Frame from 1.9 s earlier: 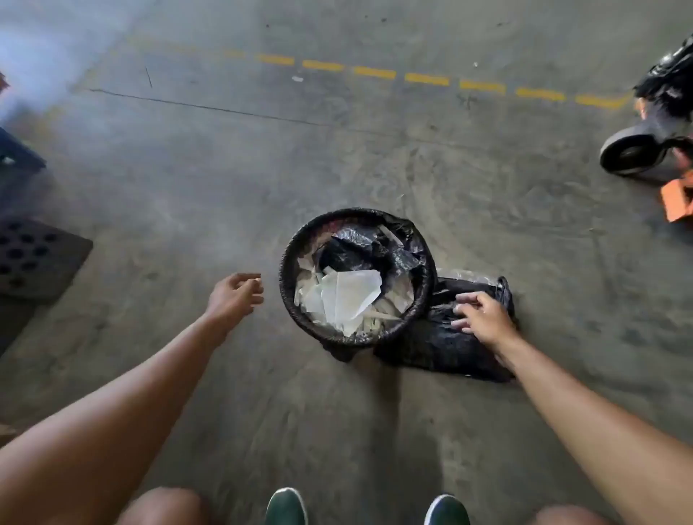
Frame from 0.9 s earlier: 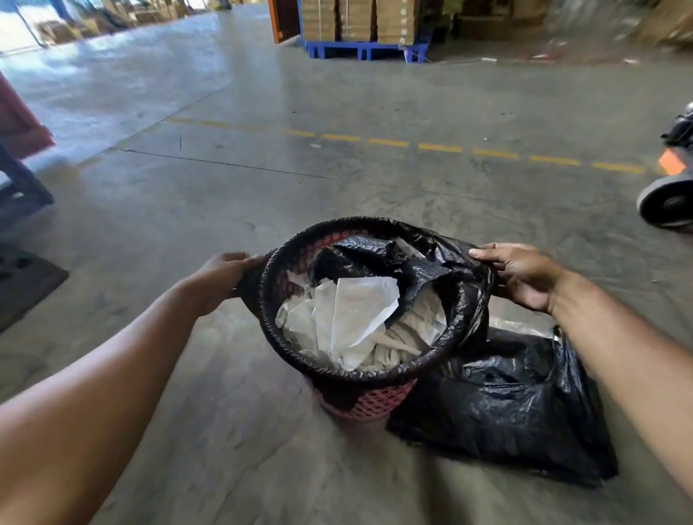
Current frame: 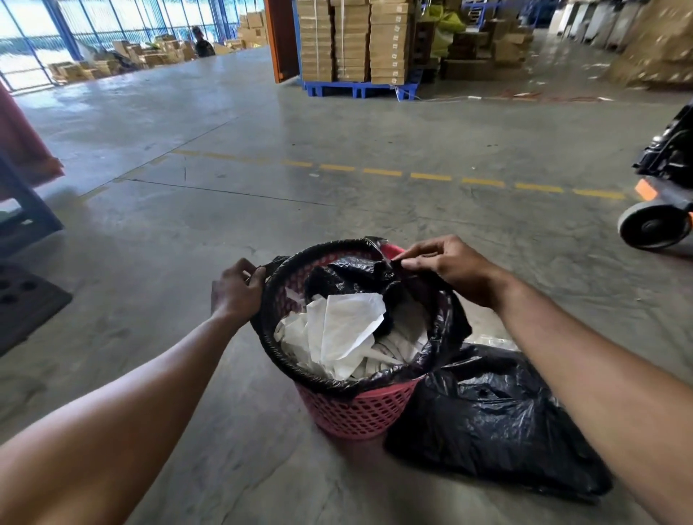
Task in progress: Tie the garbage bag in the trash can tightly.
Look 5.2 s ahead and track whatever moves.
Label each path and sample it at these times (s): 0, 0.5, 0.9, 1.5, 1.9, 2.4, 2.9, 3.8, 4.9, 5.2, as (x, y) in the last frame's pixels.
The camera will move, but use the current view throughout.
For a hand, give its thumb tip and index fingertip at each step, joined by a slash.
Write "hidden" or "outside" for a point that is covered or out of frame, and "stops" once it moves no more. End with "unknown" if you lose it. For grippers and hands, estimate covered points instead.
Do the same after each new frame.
left hand: (264, 267)/(260, 278) (257, 250)/(244, 248) (259, 232)/(259, 239) (369, 275)/(383, 243) (374, 253)/(375, 275) (362, 256)/(382, 251) (356, 255)/(375, 270) (361, 295)/(371, 293) (312, 307)/(297, 299) (323, 278)/(327, 295)
right hand: (405, 266)/(396, 263) (454, 272)/(450, 267) (528, 315)/(523, 318) (390, 244)/(373, 231) (355, 244)/(339, 231) (383, 255)/(371, 245) (386, 250)/(382, 249) (391, 268)/(360, 251) (423, 304)/(420, 304) (417, 294)/(410, 292)

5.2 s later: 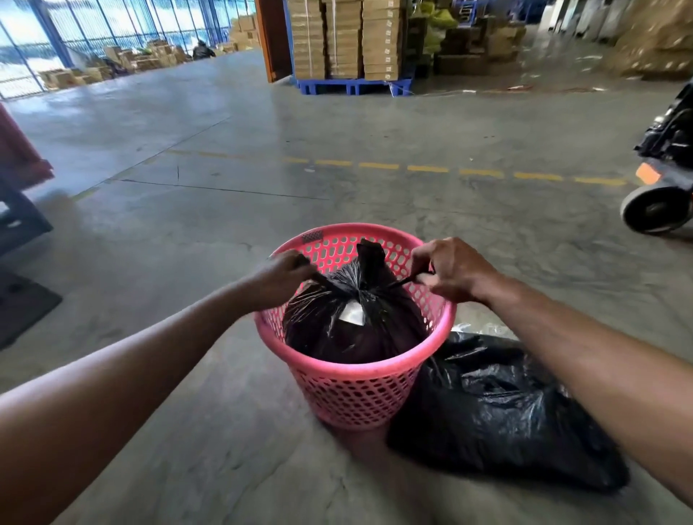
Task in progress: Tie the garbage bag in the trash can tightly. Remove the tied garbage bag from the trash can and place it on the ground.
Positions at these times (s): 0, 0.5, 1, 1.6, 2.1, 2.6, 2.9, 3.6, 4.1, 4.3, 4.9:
black garbage bag filled with paper: (355, 316) (355, 319) (353, 318) (349, 319) (350, 320) (355, 320) (361, 319) outside outside outside outside
left hand: (320, 263)/(325, 282) (370, 255)/(377, 259) (364, 252)/(372, 268) (350, 252)/(363, 248) (341, 265)/(363, 251) (355, 302)/(362, 281) (354, 273)/(352, 261) outside outside outside outside
right hand: (420, 278)/(412, 276) (381, 237)/(372, 232) (380, 260)/(375, 251) (369, 296)/(372, 290) (374, 277)/(374, 274) (416, 281)/(418, 254) (438, 299)/(439, 274) (204, 120)/(237, 45) outside outside outside

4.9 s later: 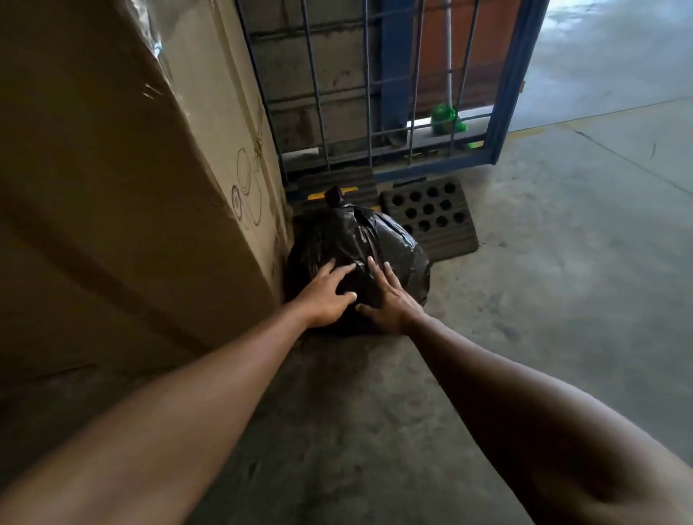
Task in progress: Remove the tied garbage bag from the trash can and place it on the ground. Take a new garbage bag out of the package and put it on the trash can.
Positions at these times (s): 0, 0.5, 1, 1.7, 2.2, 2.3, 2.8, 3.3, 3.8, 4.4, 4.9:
black garbage bag filled with paper: (357, 260) (358, 263) (514, 447) stops
left hand: (355, 295)/(352, 265) (413, 278)/(413, 257) outside unknown
right hand: (355, 307)/(372, 256) (456, 290)/(451, 264) outside unknown

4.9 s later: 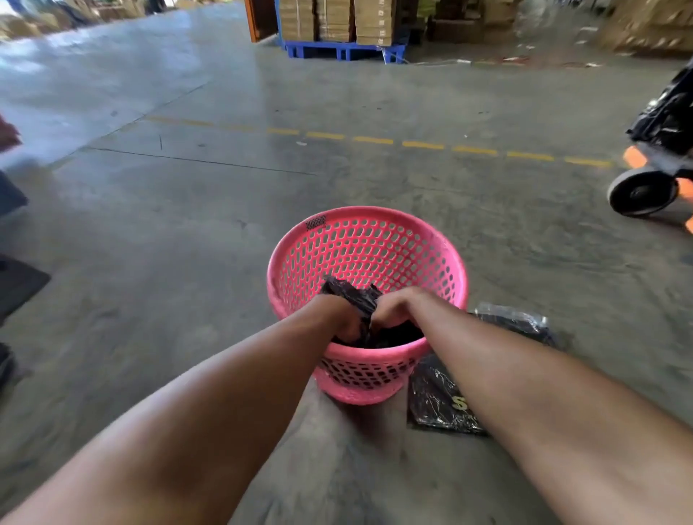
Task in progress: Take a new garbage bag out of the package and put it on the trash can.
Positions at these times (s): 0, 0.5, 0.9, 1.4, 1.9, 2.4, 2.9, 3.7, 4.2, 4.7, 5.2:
empty black garbage bag: (366, 319) (376, 293) (365, 293) (376, 290) (375, 310) (377, 314) (373, 314) (368, 340) (368, 302) (374, 305) (373, 319)
pink plastic mesh trash can: (366, 303) (366, 303) (366, 303) (366, 303) (366, 303) (366, 303) (366, 303) (366, 303) (366, 303) (366, 303) (371, 324)
left hand: (351, 333)/(345, 323) (305, 245)/(304, 238) (316, 235)/(255, 262) (328, 205)/(318, 215) (308, 232)/(302, 264) (226, 270)/(230, 287) (299, 336)/(294, 286) (223, 385)/(237, 306) (258, 265)/(260, 261) (311, 262)/(308, 250) (305, 232)/(297, 233)
right hand: (371, 320)/(376, 320) (410, 246)/(417, 235) (407, 232)/(410, 247) (456, 237)/(457, 254) (510, 231)/(523, 218) (589, 238)/(603, 218) (537, 241)/(551, 218) (506, 381)/(500, 301) (488, 251)/(483, 260) (431, 231)/(434, 242) (450, 243)/(454, 244)

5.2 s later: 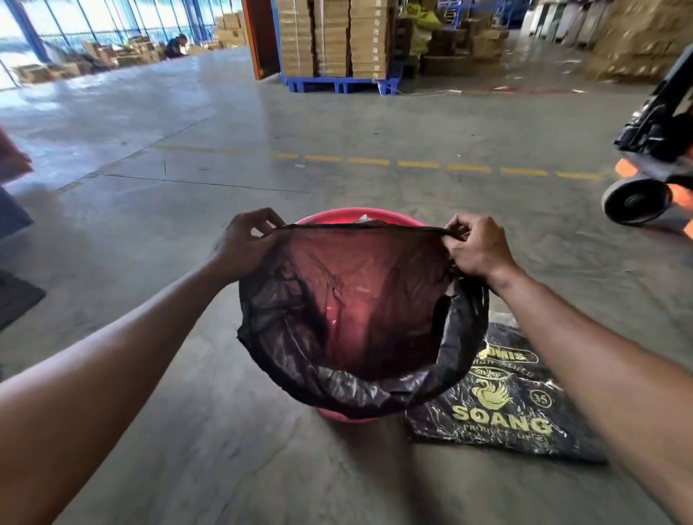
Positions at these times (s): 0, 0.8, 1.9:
empty black garbage bag: (363, 314) (370, 329) (349, 293)
pink plastic mesh trash can: (361, 319) (368, 333) (350, 321)
left hand: (293, 227)/(285, 230) (298, 234)/(296, 252) (252, 270)/(290, 271)
right hand: (440, 238)/(443, 238) (419, 234)/(426, 239) (446, 267)/(411, 274)

